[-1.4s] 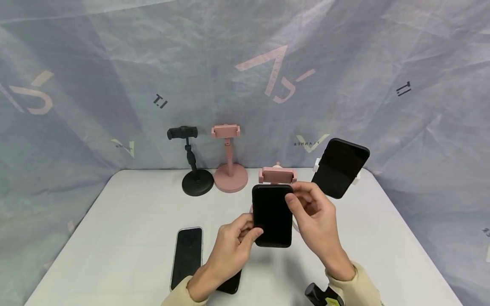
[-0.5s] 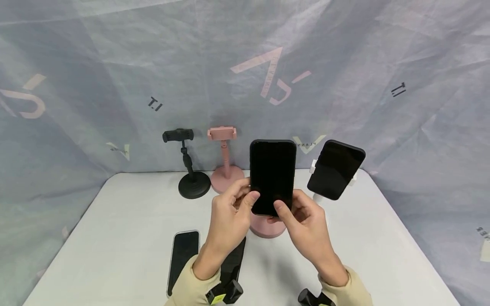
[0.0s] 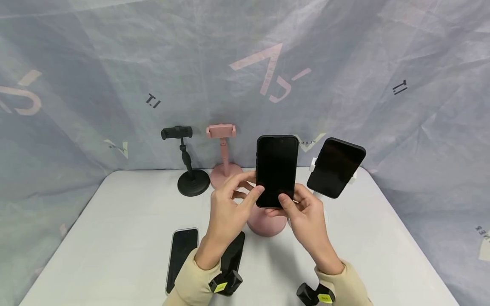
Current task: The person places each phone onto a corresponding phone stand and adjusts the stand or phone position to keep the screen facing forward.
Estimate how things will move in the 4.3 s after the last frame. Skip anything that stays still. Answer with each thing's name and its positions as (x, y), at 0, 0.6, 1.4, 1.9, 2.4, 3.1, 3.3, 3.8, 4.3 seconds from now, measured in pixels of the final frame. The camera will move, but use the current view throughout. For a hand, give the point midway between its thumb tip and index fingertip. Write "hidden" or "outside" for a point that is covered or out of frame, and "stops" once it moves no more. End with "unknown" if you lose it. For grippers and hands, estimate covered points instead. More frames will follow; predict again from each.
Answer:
right hand: (279, 193) (277, 193) (277, 193) (296, 181) stops

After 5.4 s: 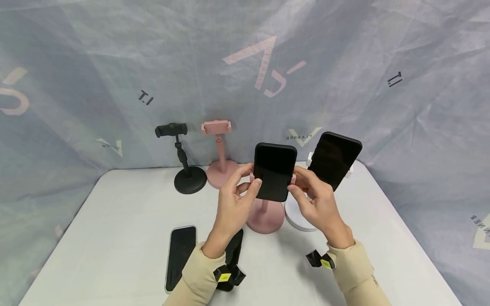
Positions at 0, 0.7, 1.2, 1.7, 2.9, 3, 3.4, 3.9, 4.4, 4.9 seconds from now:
left hand: (259, 174) (258, 173) (259, 174) (259, 174) (256, 195) (252, 197) (231, 192) (217, 171) (218, 150) (220, 140)

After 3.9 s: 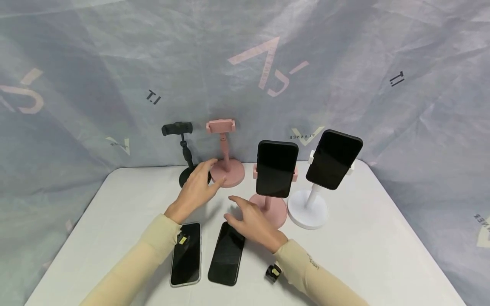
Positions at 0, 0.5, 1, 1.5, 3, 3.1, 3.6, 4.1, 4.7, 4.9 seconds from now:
pink phone stand: (225, 152) (225, 152) (224, 153) (225, 154) (224, 184) (224, 186) (224, 196) stops
left hand: (221, 169) (222, 149) (224, 139) (224, 138) (222, 168) (222, 171) (221, 180) (221, 182) (222, 188) (220, 200)
right hand: (228, 206) (225, 191) (225, 186) (227, 190) (235, 221) (235, 223) (237, 232) unknown

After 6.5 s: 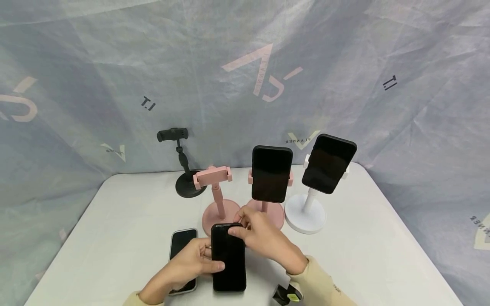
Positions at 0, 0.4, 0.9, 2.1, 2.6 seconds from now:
black smartphone: (228, 257) (228, 236) (217, 201) hidden hidden
left hand: (228, 257) (226, 231) (209, 198) (216, 198) (215, 197)
right hand: (232, 229) (239, 211) (234, 225) (234, 209) (229, 200)

